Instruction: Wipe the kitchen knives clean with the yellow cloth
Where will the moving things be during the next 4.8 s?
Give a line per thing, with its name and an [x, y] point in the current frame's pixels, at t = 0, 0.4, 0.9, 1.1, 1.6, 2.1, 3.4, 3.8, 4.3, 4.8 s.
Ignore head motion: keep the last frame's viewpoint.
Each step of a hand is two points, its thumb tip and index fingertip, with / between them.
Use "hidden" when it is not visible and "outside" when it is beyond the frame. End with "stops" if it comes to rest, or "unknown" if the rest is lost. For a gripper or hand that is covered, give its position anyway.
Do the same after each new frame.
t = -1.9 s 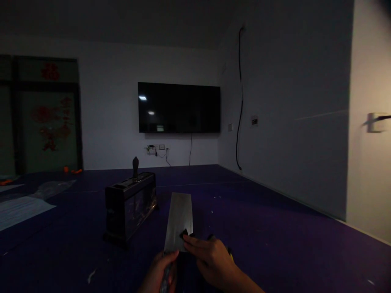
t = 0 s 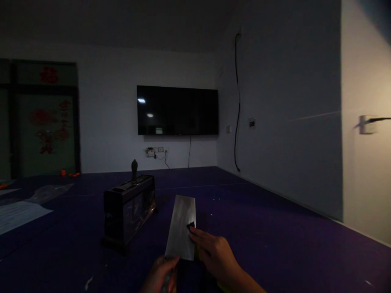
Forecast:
steel cleaver: [180, 236] [183, 238] [182, 237] [181, 238] [185, 240] [183, 239] [187, 243] [182, 239] [177, 234] [182, 238]
yellow and gray cloth: [200, 250] [205, 248] [203, 249] [202, 251] [207, 248] [204, 253] [214, 250] [205, 250] [204, 255] [204, 254]
left hand: [178, 254]/[171, 284] [179, 257]/[177, 278] [179, 256]/[175, 279] [179, 255]/[176, 278] [182, 261]/[181, 270] [182, 258]/[179, 272] [183, 264]/[178, 273] [181, 258]/[175, 278] [176, 250]/[172, 273] [180, 258]/[177, 276]
right hand: [204, 249]/[186, 237] [208, 240]/[193, 225] [207, 242]/[192, 229] [205, 248]/[189, 236] [209, 236]/[196, 224] [205, 245]/[191, 234] [213, 232]/[199, 216] [207, 247]/[187, 231] [200, 269]/[175, 254] [204, 250]/[188, 237]

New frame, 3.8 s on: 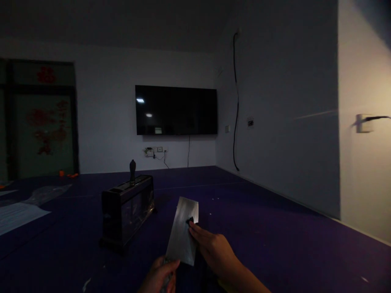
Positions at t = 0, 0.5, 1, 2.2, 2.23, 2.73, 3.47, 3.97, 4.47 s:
steel cleaver: [181, 238] [176, 234] [181, 238] [177, 236] [177, 236] [178, 235] [181, 238] [187, 244] hidden
yellow and gray cloth: [204, 250] [203, 255] [202, 254] [203, 247] [204, 247] [199, 253] [199, 251] [211, 246] [214, 248]
left hand: [180, 258]/[174, 278] [175, 250]/[171, 273] [179, 258]/[176, 276] [176, 254]/[171, 277] [176, 255]/[170, 278] [177, 257]/[171, 280] [179, 258]/[176, 273] [182, 266]/[179, 273] unknown
right hand: [205, 247]/[186, 231] [199, 268]/[173, 255] [203, 250]/[187, 236] [207, 240]/[196, 226] [209, 238]/[199, 223] [195, 263]/[176, 253] [206, 269]/[179, 240] [213, 240]/[191, 221] [217, 235]/[201, 210]

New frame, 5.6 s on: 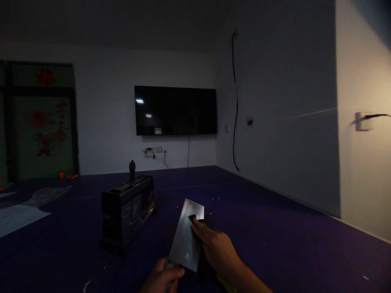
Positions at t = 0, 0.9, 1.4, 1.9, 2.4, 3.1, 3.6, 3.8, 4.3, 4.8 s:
yellow and gray cloth: [207, 248] [205, 246] [197, 253] [195, 258] [196, 261] [197, 262] [202, 261] [201, 261] [200, 263] [198, 260]
left hand: [183, 266]/[180, 271] [184, 268]/[184, 275] [180, 266]/[179, 268] [185, 270]/[181, 273] [185, 270]/[182, 271] [185, 273]/[183, 269] [183, 265]/[180, 271] [182, 264]/[179, 271] [182, 253]/[184, 257] [184, 275]/[182, 273]
right hand: [209, 243]/[190, 226] [210, 245]/[197, 229] [194, 261]/[179, 245] [195, 251]/[181, 235] [186, 262]/[173, 252] [181, 266]/[171, 254] [181, 265]/[178, 259] [180, 269]/[177, 263] [182, 269]/[172, 258] [189, 255]/[177, 243]

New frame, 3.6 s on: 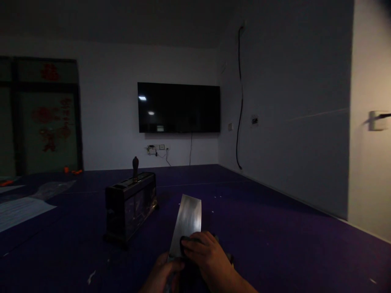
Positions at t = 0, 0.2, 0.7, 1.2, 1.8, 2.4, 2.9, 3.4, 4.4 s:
steel cleaver: [184, 234] [183, 234] [192, 236] [191, 238] [187, 237] [191, 243] [185, 237] [192, 245] [193, 248]
yellow and gray cloth: [204, 257] [203, 258] [202, 259] [200, 256] [201, 258] [204, 250] [204, 253] [209, 247] [216, 243]
left hand: [185, 261]/[182, 266] [184, 260]/[181, 266] [184, 249]/[187, 253] [186, 270]/[184, 269] [184, 269]/[184, 264] [183, 275]/[183, 268] [183, 263]/[180, 265] [185, 273]/[184, 270] [185, 281]/[182, 269]
right hand: [184, 261]/[180, 255] [182, 265]/[180, 259] [185, 265]/[174, 254] [192, 251]/[180, 240] [191, 250]/[181, 245] [200, 242]/[189, 228] [203, 238]/[193, 238] [208, 232]/[195, 225] [219, 227]/[207, 212]

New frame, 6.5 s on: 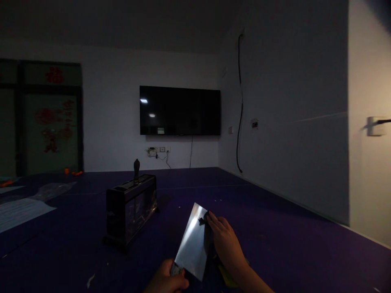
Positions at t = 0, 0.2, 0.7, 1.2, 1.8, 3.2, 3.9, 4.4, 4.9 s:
steel cleaver: [191, 248] [188, 245] [182, 237] [189, 242] [190, 240] [191, 247] [193, 243] [195, 253] [192, 242]
yellow and gray cloth: [214, 247] [210, 250] [210, 252] [211, 253] [209, 255] [207, 252] [209, 256] [210, 252] [210, 255]
left hand: [187, 283]/[182, 273] [186, 275]/[181, 271] [181, 262]/[177, 269] [183, 279]/[182, 269] [184, 278]/[183, 270] [185, 276]/[182, 268] [183, 280]/[182, 269] [186, 286]/[184, 271] [185, 278]/[182, 273]
right hand: [218, 233]/[205, 219] [212, 237]/[197, 225] [189, 263]/[178, 254] [191, 256]/[180, 245] [185, 270]/[174, 257] [206, 248]/[188, 232] [187, 264]/[177, 250] [204, 242]/[189, 230] [186, 269]/[175, 255]

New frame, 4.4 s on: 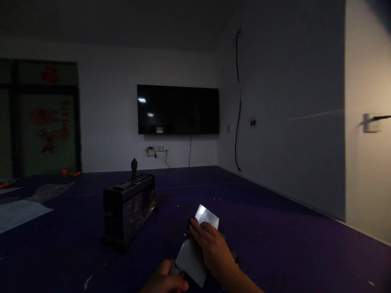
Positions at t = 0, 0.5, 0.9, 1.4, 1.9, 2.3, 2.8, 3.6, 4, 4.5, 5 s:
steel cleaver: [193, 251] [190, 240] [191, 240] [192, 248] [195, 252] [196, 254] [196, 253] [192, 251] [191, 248] [188, 245] [186, 243]
yellow and gray cloth: [208, 250] [208, 253] [208, 252] [208, 251] [213, 245] [216, 245] [216, 244] [214, 244] [214, 244] [213, 245] [211, 246]
left hand: [184, 285]/[182, 270] [184, 277]/[181, 272] [182, 279]/[181, 269] [183, 283]/[181, 269] [185, 289]/[182, 275] [186, 291]/[181, 275] [187, 290]/[182, 274] [184, 285]/[182, 272] [184, 282]/[180, 271] [183, 279]/[179, 271] [182, 273]/[178, 270]
right hand: [202, 240]/[188, 229] [184, 267]/[173, 253] [185, 264]/[173, 252] [200, 246]/[182, 234] [211, 233]/[195, 218] [214, 229]/[199, 213] [215, 229]/[200, 213] [217, 230]/[202, 212] [217, 231]/[202, 214] [218, 232]/[202, 215] [215, 234]/[199, 219]

